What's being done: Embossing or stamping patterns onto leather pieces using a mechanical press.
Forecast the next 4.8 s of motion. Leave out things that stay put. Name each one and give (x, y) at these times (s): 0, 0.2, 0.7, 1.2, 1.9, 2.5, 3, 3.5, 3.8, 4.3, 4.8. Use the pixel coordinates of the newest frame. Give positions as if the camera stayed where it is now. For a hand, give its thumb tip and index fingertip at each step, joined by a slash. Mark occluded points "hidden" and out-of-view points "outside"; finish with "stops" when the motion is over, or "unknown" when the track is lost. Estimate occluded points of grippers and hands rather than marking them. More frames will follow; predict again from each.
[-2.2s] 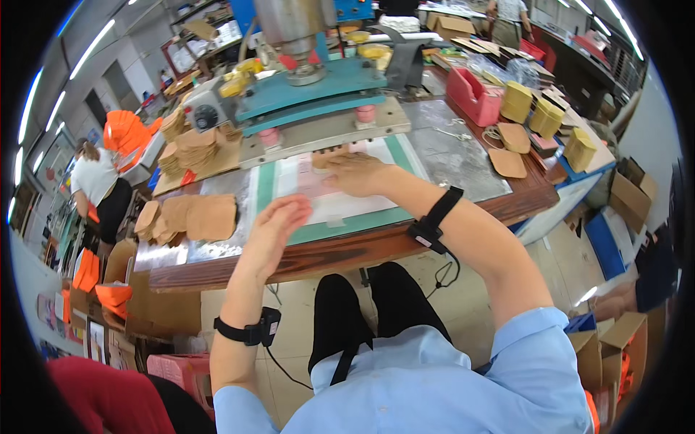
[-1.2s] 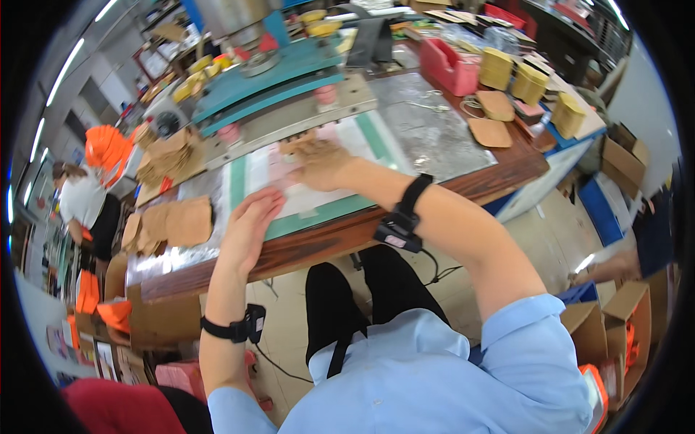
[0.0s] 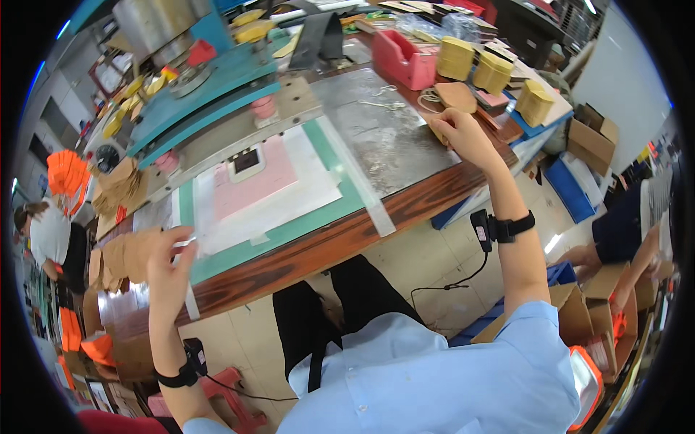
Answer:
tan leather piece: (439, 127) (310, 151) (241, 181) (241, 164) stops
left hand: (188, 247)/(184, 232) (243, 251)/(242, 235) (271, 235)/(253, 198) (253, 212)/(238, 178) (262, 203)/(241, 176) (264, 201)/(248, 176) (262, 203)/(244, 176) (258, 204)/(243, 178) unknown
right hand: (433, 122)/(440, 128) (319, 144)/(325, 147) (288, 221)/(275, 198) (267, 199)/(260, 176) (275, 193)/(270, 165) (281, 178)/(272, 167) (280, 176)/(274, 169) (277, 180)/(273, 170) (277, 178)/(276, 170) (282, 173)/(274, 168) (289, 171)/(273, 166)

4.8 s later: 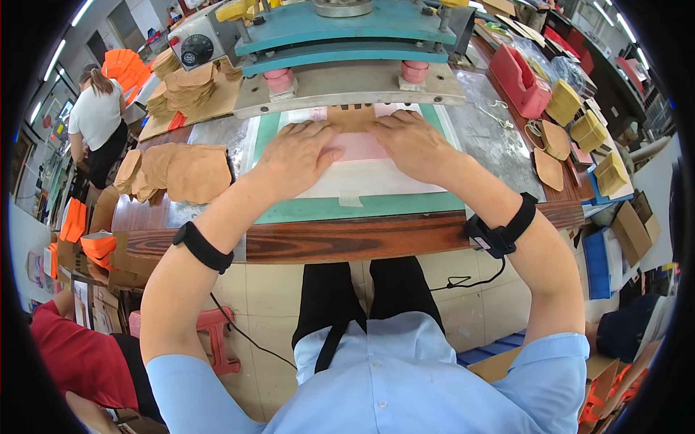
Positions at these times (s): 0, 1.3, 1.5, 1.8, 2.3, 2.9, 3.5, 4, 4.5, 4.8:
left hand: (337, 153)/(334, 130) (287, 214)/(304, 206) (277, 208)/(290, 194) (274, 205)/(289, 191) (276, 202)/(287, 188) (279, 201)/(288, 185) (273, 199)/(284, 183) stops
right hand: (393, 142)/(378, 131) (447, 193)/(430, 186) (448, 194)/(431, 180) (448, 190)/(428, 175) (442, 187)/(428, 177) (443, 185)/(428, 170) (440, 187)/(423, 172) stops

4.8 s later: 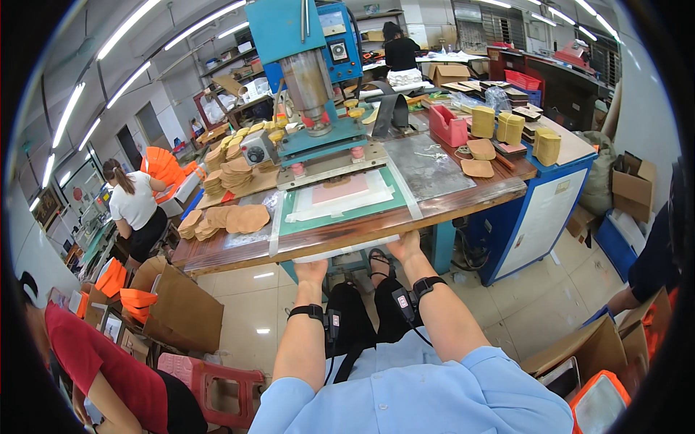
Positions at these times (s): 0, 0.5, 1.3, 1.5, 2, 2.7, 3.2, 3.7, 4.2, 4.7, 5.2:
tan leather piece: (337, 182) (337, 182) (337, 182) (337, 182) (337, 182) (291, 220) (233, 211) (249, 218) stops
tan leather piece: (477, 168) (477, 168) (477, 168) (477, 168) (477, 168) (477, 168) (472, 168) (451, 166) (345, 186) (335, 184) (337, 180)
left hand: (296, 245)/(304, 234) (296, 243)/(304, 233) (294, 244)/(303, 233) (298, 248)/(307, 237) (325, 235)/(334, 241) (277, 211)/(279, 209) (270, 212)/(268, 205) (303, 219)/(304, 213) (336, 224)/(333, 207) (341, 214)/(329, 195) (339, 206)/(329, 189)
right hand: (410, 216)/(395, 210) (409, 215)/(395, 209) (408, 216)/(395, 210) (408, 230)/(394, 231) (341, 207)/(340, 199) (373, 210)/(369, 201) (468, 175)/(475, 175) (454, 164)/(455, 170) (354, 207)/(354, 202) (351, 211)/(350, 196) (353, 200)/(351, 189)

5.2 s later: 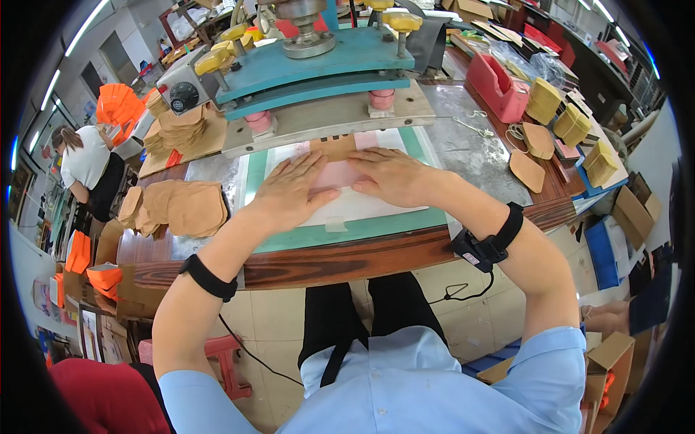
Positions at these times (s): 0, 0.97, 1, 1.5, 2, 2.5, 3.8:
left hand: (335, 194)/(319, 156) (329, 185)/(317, 158) (329, 184)/(316, 158) (324, 182)/(319, 161) (348, 370)/(350, 360) (268, 242)/(279, 227) (266, 235)/(276, 215)
right hand: (358, 187)/(354, 160) (367, 169)/(355, 157) (368, 167)/(355, 156) (379, 168)/(354, 156) (423, 354)/(408, 345) (428, 210)/(409, 201) (418, 206)/(400, 193)

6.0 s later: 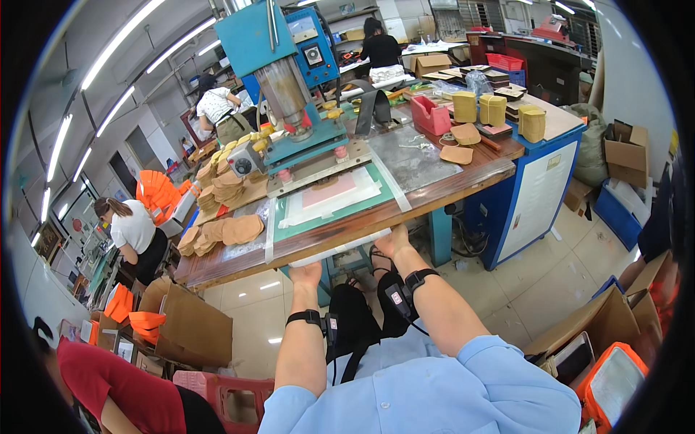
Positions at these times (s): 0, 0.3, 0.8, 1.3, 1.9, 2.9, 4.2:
tan leather piece: (325, 186) (325, 186) (325, 186) (325, 186) (323, 182) (238, 232) (243, 231)
tan leather piece: (456, 155) (456, 155) (456, 155) (456, 155) (456, 155) (451, 153) (412, 154)
right hand: (394, 213)/(380, 208) (393, 214)/(381, 208) (394, 215)/(381, 209) (400, 224)/(387, 224) (326, 205)/(326, 195) (451, 162)/(453, 155) (419, 155)/(422, 154)

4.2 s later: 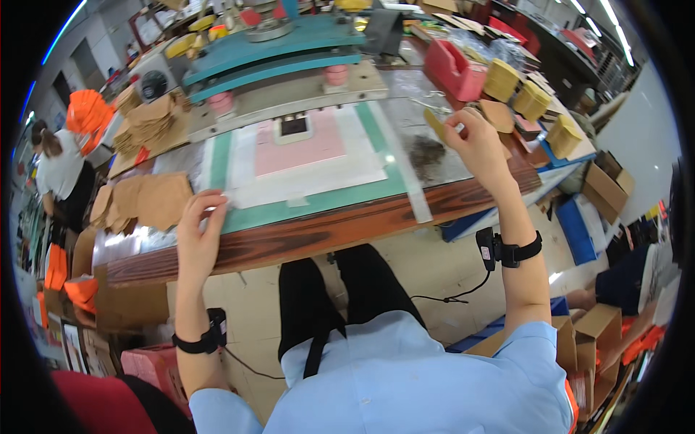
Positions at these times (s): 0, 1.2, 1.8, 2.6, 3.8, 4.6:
tan leather piece: (435, 125) (285, 133) (289, 132) (290, 131) (286, 124) (286, 124)
left hand: (219, 210)/(221, 203) (293, 176)/(270, 146) (289, 174)/(273, 144) (285, 163)/(274, 145) (236, 233)/(247, 215) (230, 222)/(242, 202)
right hand: (446, 131)/(449, 130) (300, 167)/(296, 148) (312, 159)/(307, 147) (328, 144)/(314, 141) (384, 189)/(370, 182) (381, 185)/(363, 172)

